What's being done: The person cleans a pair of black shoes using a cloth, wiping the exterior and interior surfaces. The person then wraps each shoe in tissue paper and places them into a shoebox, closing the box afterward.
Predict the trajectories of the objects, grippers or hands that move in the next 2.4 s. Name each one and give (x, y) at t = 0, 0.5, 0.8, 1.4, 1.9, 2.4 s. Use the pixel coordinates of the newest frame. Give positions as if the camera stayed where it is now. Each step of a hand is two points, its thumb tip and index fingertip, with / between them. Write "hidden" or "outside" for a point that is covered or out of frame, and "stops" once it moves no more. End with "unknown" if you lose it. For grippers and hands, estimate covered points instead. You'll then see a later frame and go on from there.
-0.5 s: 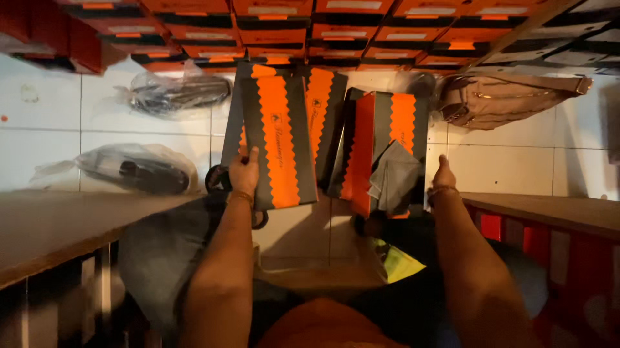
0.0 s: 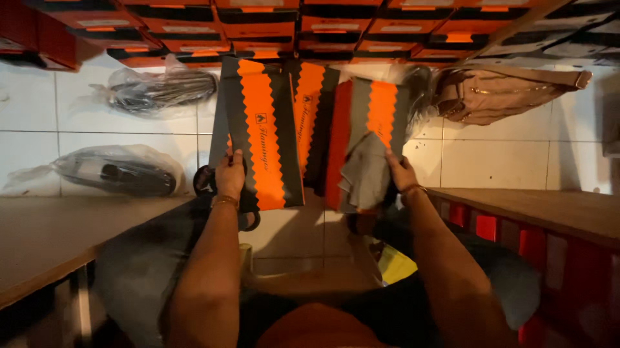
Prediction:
black and orange shoebox with red side: (366, 142) (353, 139) (352, 140) (350, 138) stops
grey folded cloth: (365, 172) (365, 172) (349, 169) (348, 166) stops
left hand: (243, 146)/(236, 156) (245, 153)/(234, 157) (246, 160)/(237, 162) (245, 161)/(236, 160) (257, 161)/(245, 151) (267, 162)/(257, 153)
right hand: (382, 149)/(401, 158) (368, 143)/(392, 136) (337, 166)/(369, 138) (366, 155)/(388, 142) (344, 168)/(355, 149) (364, 148)/(364, 144)

